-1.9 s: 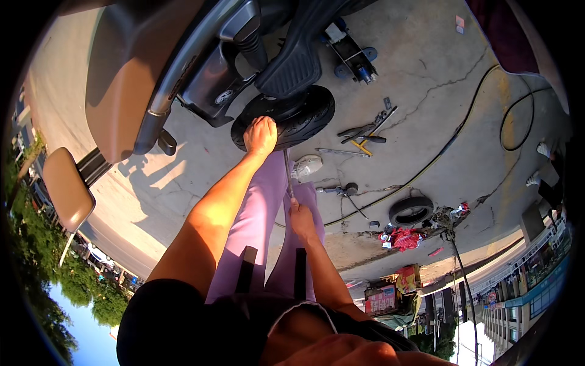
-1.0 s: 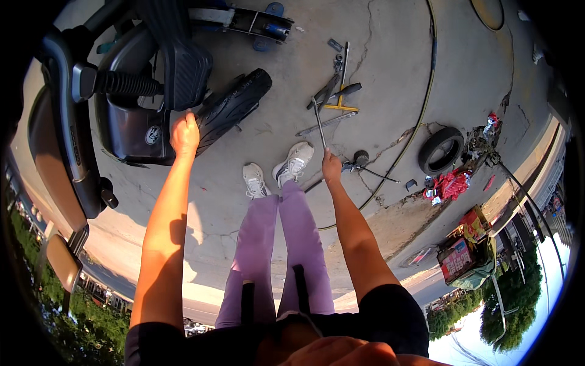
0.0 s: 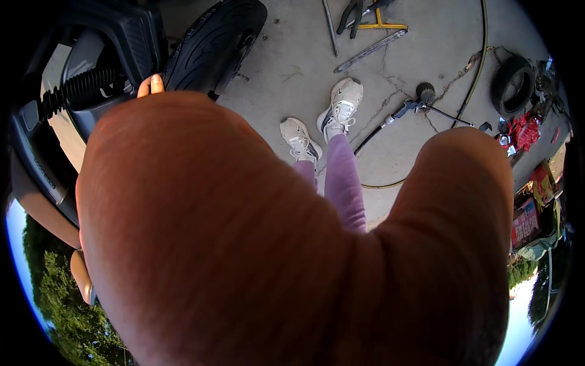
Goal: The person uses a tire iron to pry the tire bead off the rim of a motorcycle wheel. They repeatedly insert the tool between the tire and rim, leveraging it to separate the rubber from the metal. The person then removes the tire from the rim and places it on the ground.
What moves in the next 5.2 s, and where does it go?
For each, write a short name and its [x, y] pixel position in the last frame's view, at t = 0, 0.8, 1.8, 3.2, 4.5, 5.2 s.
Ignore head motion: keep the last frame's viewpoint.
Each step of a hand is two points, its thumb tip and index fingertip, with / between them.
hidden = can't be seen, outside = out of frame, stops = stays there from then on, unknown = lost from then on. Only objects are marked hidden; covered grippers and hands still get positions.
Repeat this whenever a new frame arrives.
short flat tire iron: [370, 50] [370, 50] [371, 51] [256, 69] [272, 65] [277, 57]
black scooter wheel with tire: [218, 50] [208, 73] [204, 63] [203, 69] [211, 67] [209, 65]
left hand: [155, 76]/[156, 75] [172, 92]/[154, 78] [191, 78]/[166, 68] [196, 103]/[161, 76] [207, 101]/[172, 87] [193, 107]/[159, 92]
right hand: [227, 278]/[222, 261] [255, 150]/[277, 153] [363, 50]/[371, 59] [266, 74]/[268, 77] [284, 73]/[297, 71] [296, 69]/[308, 68]

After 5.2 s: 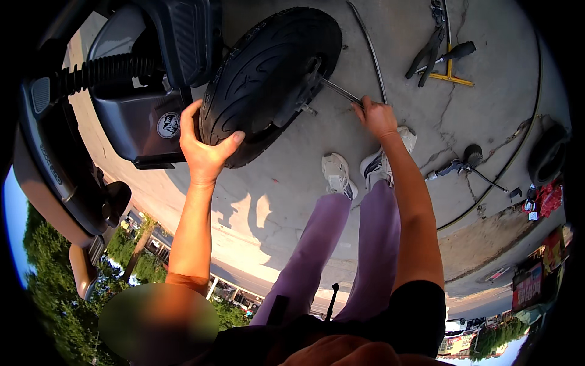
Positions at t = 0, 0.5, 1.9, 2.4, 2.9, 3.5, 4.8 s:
long curved tire iron: [372, 50] [372, 50] [372, 50] [362, 30] [389, 83] [301, 138] [289, 188]
black scooter wheel with tire: [270, 84] [272, 85] [276, 67] [271, 69] [264, 93] [270, 92] [269, 106]
left hand: [242, 131]/[204, 101] [240, 132]/[201, 99] [277, 118]/[232, 87] [268, 122]/[228, 88] [251, 173]/[212, 120] [251, 174]/[216, 114] [273, 135]/[227, 106]
right hand: [355, 105]/[368, 107] [356, 100]/[371, 100] [355, 102]/[368, 81] [399, 63]/[399, 60] [417, 115]/[417, 123] [346, 134]/[358, 130] [304, 198]/[301, 215]

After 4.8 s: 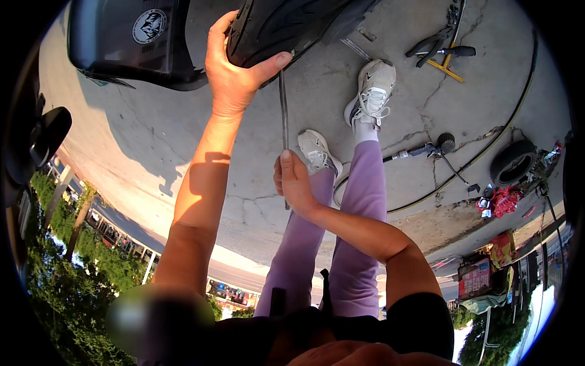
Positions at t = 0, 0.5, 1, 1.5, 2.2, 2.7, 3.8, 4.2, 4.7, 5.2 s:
long curved tire iron: [284, 128] [256, 160] [281, 155] [287, 154] [367, 149] [427, 13] [395, 69] hidden hidden hidden
black scooter wheel with tire: [297, 23] [300, 15] [329, 10] [333, 23] [308, 16] [297, 20] [351, 11] outside outside outside
left hand: [292, 55]/[240, 12] [273, 92]/[237, 34] [290, 77]/[259, 30] [294, 82]/[259, 39] [283, 71]/[244, 34] [276, 72]/[233, 32] [307, 73]/[271, 45] [340, 58]/outside [304, 49]/outside [286, 28]/outside
right hand: [285, 151]/[277, 172] [279, 156]/[265, 181] [318, 169]/[303, 185] [292, 171]/[273, 188] [358, 185]/[350, 198] [364, 58]/[371, 78] [409, 153]/[404, 196] [384, 163]/[371, 188] [438, 123]/[439, 134] [400, 181]/[403, 190]

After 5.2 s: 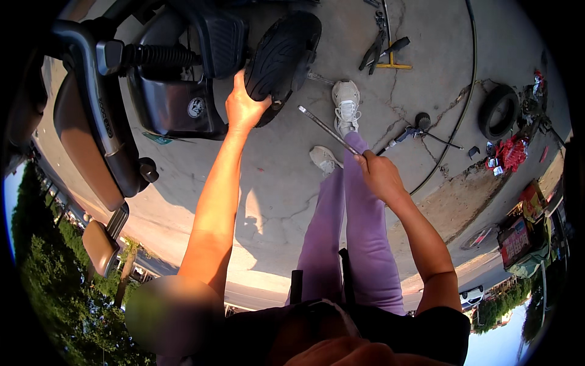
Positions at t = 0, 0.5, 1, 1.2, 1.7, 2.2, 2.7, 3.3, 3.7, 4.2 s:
long curved tire iron: [334, 135] [288, 91] [308, 89] [327, 88] [333, 36] [322, 48] [312, 113] [294, 83] [312, 90] [335, 93]
black scooter wheel with tire: [282, 62] [281, 65] [280, 63] [282, 62] [291, 53] [289, 54] [282, 68] [283, 68] [285, 56] [286, 58]
left hand: [269, 95]/[247, 69] [264, 96]/[242, 71] [266, 101]/[243, 76] [270, 103]/[248, 78] [288, 95]/[261, 78] [283, 80]/[258, 51] [269, 76]/[245, 48] [270, 76]/[244, 48] [275, 87]/[251, 58] [284, 92]/[259, 67]
right hand: [358, 156]/[367, 163] [294, 111]/[293, 127] [322, 104]/[327, 116] [344, 102]/[353, 114] [346, 33]/[364, 34] [339, 41]/[348, 39] [315, 139]/[312, 156] [302, 103]/[300, 119] [323, 107]/[327, 123] [352, 107]/[361, 119]

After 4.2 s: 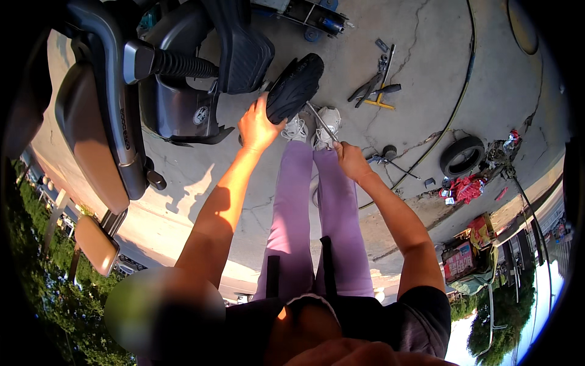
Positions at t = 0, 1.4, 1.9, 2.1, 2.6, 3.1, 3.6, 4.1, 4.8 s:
long curved tire iron: [324, 126] [323, 148] [289, 160] [287, 155] [280, 149] [281, 141] [287, 141] [288, 143] [304, 144]
black scooter wheel with tire: [292, 90] [293, 88] [272, 98] [277, 96] [270, 96] [270, 100] [268, 103] [271, 102] [281, 95]
left hand: [283, 120]/[266, 92] [273, 115]/[259, 88] [247, 143]/[232, 119] [252, 141]/[235, 115] [250, 137]/[231, 118] [258, 127]/[240, 116] [257, 132]/[243, 112] [262, 122]/[247, 105] [264, 129]/[240, 93]
right hand: [336, 144]/[340, 152] [336, 170]/[337, 176] [305, 180]/[302, 170] [305, 176]/[302, 165] [292, 167]/[291, 157] [291, 160]/[291, 152] [296, 158]/[296, 149] [298, 164]/[297, 154] [311, 164]/[306, 170]

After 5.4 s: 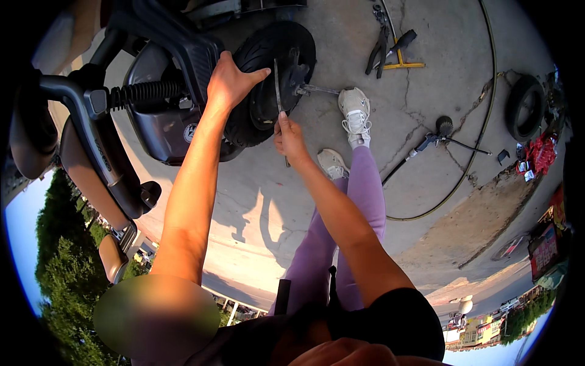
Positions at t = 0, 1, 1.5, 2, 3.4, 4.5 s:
long curved tire iron: [280, 105] [328, 110] [323, 45] [286, 196] [287, 116] [315, 90]
left hand: [266, 70]/[229, 59] [272, 105]/[242, 85] [271, 106]/[246, 92] [266, 97]/[238, 81] [245, 120]/[221, 100] [265, 80]/[231, 72]
right hand: [283, 111]/[279, 130] [344, 125]/[356, 136] [331, 43]/[365, 32] [288, 212]/[280, 228] [296, 139]/[286, 151] [335, 111]/[342, 119]

